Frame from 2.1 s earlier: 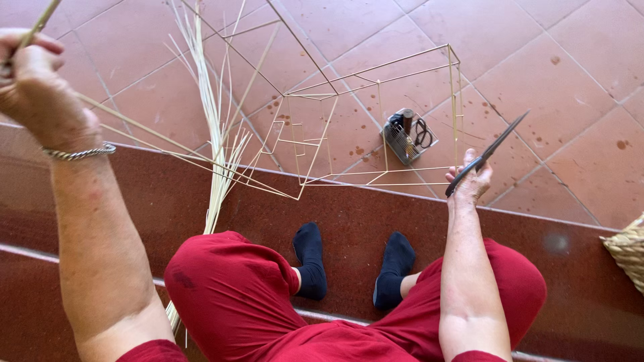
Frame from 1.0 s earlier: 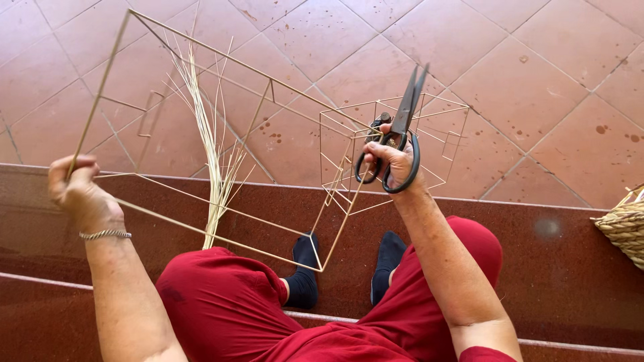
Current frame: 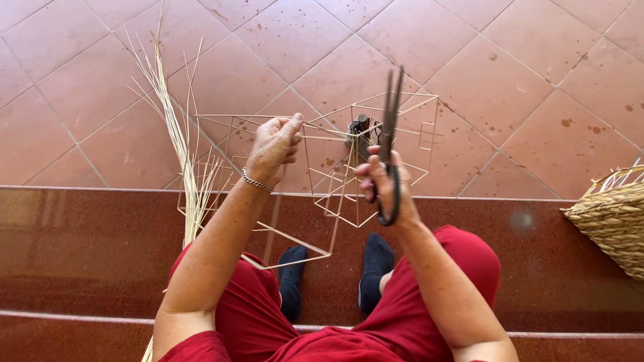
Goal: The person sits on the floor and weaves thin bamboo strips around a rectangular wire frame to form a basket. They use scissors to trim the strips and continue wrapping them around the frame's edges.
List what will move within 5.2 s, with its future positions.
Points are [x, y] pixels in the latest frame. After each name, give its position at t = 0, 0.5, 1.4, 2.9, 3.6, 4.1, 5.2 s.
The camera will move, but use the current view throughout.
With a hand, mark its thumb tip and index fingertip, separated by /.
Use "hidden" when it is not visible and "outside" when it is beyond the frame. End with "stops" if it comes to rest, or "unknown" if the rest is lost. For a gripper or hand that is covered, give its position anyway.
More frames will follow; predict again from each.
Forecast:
gold rectangular wire frame: [260, 181] [265, 145] [255, 158] [264, 168] [248, 146] [258, 143] [305, 132]
large black scissors: [387, 153] [386, 206] [349, 189] [353, 185] [359, 163] [335, 151] [473, 164]
left hand: [299, 115]/[300, 124] [281, 116]/[282, 125] [266, 156]/[265, 163] [232, 140]/[234, 148] [202, 144]/[206, 155] [225, 168]/[231, 176] [323, 182]/[309, 171]
right hand: [374, 159]/[371, 150] [400, 199]/[372, 212] [354, 178]/[342, 191] [351, 175]/[347, 188] [348, 169]/[347, 162] [319, 179]/[321, 154] [466, 175]/[479, 157]

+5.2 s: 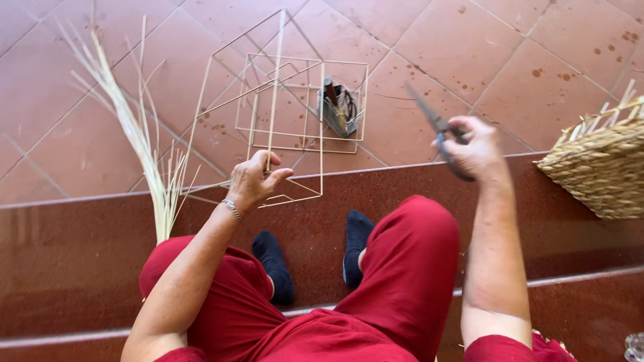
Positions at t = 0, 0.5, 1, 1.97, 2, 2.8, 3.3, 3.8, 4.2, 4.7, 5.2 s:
gold rectangular wire frame: [262, 121] [300, 51] [289, 1] [253, 108] [254, 107] [252, 36] [228, 109] [245, 132] [210, 135] stops
large black scissors: [443, 133] [403, 188] [384, 198] stops
roll of yellow tape: hidden hidden hidden hidden hidden [352, 107] [329, 57] [293, 111] [276, 131] [271, 156] [275, 166]
left hand: [289, 172]/[273, 162] [275, 160]/[269, 155] [261, 190]/[255, 184] [244, 270]/[232, 263] [246, 268]/[233, 262] [266, 211]/[261, 207] [287, 208]/[289, 209] [278, 210]/[277, 197] [259, 198]/[225, 178] [271, 181]/[274, 171] [273, 177]/[269, 171]
right hand: [437, 145]/[449, 124] [399, 208]/[407, 197] [381, 162]/[379, 161] [346, 103]/[346, 114] [345, 104]/[345, 115] [354, 98]/[357, 92] [348, 52]/[346, 35] [312, 120]/[312, 96] [294, 142]/[292, 119] [289, 144]/[289, 142] [301, 141]/[300, 139]

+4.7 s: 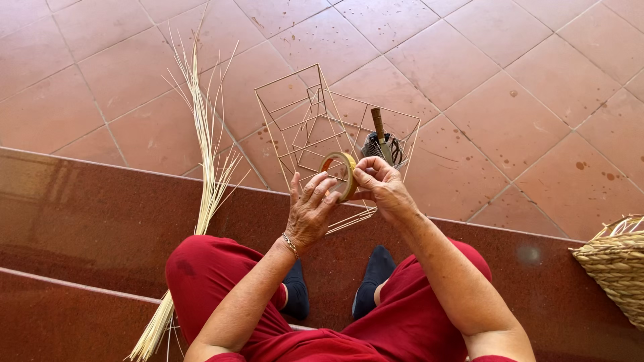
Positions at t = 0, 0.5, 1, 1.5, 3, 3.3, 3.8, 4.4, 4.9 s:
gold rectangular wire frame: [314, 151] [314, 151] [314, 151] [314, 151] [314, 151] [312, 135] [311, 133] [327, 137] [329, 141]
roll of yellow tape: [338, 177] [339, 186] [340, 184] [339, 186] [317, 234] [291, 230] [290, 231] [282, 240] [292, 242]
left hand: [330, 199]/[336, 191] [335, 195]/[333, 189] [343, 195]/[341, 189] [351, 203]/[347, 194] [319, 226]/[318, 231] [308, 229]/[292, 232] [308, 225]/[296, 222] [313, 232]/[314, 230] [329, 239]/[324, 237]
right hand: [358, 171]/[357, 169] [368, 172]/[367, 170] [383, 165]/[391, 152] [377, 173]/[377, 170] [381, 191]/[382, 190] [381, 189]/[381, 190] [381, 188]/[382, 188] [391, 193]/[391, 194] [368, 212]/[364, 218]

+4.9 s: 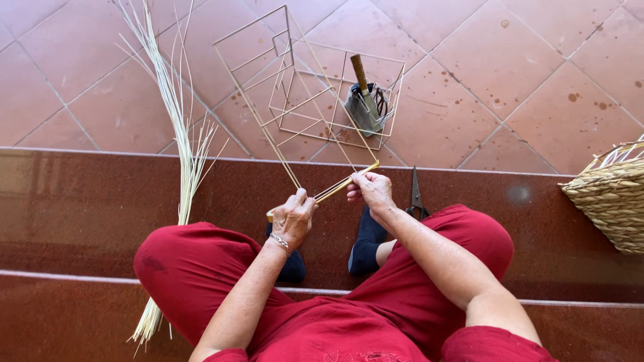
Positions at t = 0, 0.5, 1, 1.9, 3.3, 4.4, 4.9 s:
gold rectangular wire frame: [294, 106] [294, 106] [291, 121] [354, 113] [372, 113] [374, 126] [367, 125]
roll of yellow tape: [279, 214] [281, 217] [299, 225] [363, 211] [384, 208] [374, 193] [371, 190]
left hand: [317, 206]/[311, 206] [319, 210]/[315, 207] [339, 213]/[331, 218] [403, 205]/[392, 207] [389, 219]/[394, 191] [389, 214]/[368, 208] [375, 203]/[361, 196]
right hand: [355, 173]/[353, 180] [370, 163]/[364, 170] [382, 160]/[375, 170] [404, 179]/[401, 177] [398, 178]/[394, 188] [409, 197]/[409, 178] [408, 194]/[409, 184]

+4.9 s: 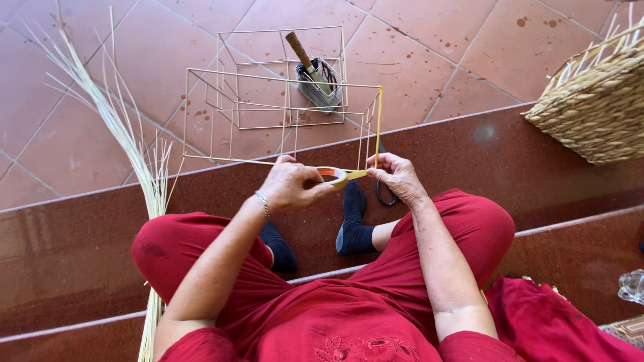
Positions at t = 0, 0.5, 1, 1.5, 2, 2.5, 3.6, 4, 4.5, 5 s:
gold rectangular wire frame: [282, 119] [291, 123] [284, 121] [286, 120] [290, 121] [319, 135] [334, 129] [339, 118] [350, 122] [351, 114]
roll of yellow tape: [325, 179] [214, 181] [165, 175] [172, 171] [180, 179] [253, 219] [255, 209] [256, 205] [266, 196] hidden
left hand: [331, 191]/[317, 187] [203, 169]/[207, 177] [190, 169]/[160, 167] [198, 162]/[183, 155] [202, 166]/[192, 164] [262, 203]/[251, 206] [279, 208]/[276, 197] [295, 203]/[290, 204] [306, 199]/[302, 199] [312, 190]/[304, 194]
right hand: [370, 172]/[369, 162] [373, 173]/[372, 163] [375, 172]/[375, 161] [376, 171]/[375, 161] [387, 156]/[384, 147] [427, 117]/[434, 107] [424, 119]/[420, 123] [403, 124]/[390, 133] [406, 136]/[398, 142] [377, 150]/[373, 154]

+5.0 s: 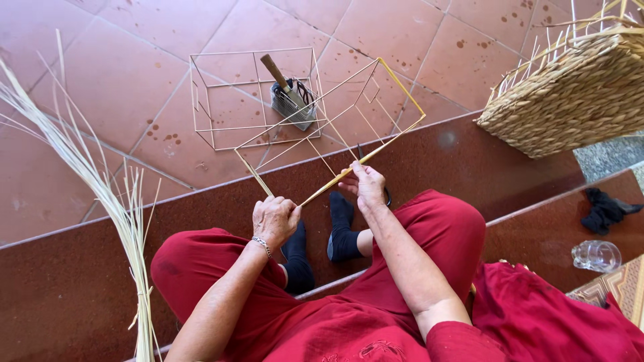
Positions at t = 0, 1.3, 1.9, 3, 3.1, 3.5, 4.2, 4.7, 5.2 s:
gold rectangular wire frame: [330, 133] [341, 148] [345, 151] [342, 144] [342, 142] [340, 141] [339, 145] stops
roll of yellow tape: hidden hidden hidden hidden hidden hidden hidden [290, 232] [261, 243]
left hand: [300, 208]/[293, 213] [306, 221]/[298, 223] [309, 220]/[302, 220] [302, 218]/[292, 222] [302, 218]/[291, 223] [298, 218]/[289, 223] [301, 218]/[290, 224] [305, 235]/[289, 207] [270, 237]/[267, 234]
right hand: [357, 164]/[353, 168] [319, 202]/[316, 204] [321, 199]/[320, 193] [374, 169]/[373, 161] [375, 168]/[372, 161] [385, 158]/[388, 154] [408, 142]/[403, 139] [328, 205]/[327, 198] [289, 223]/[288, 219]

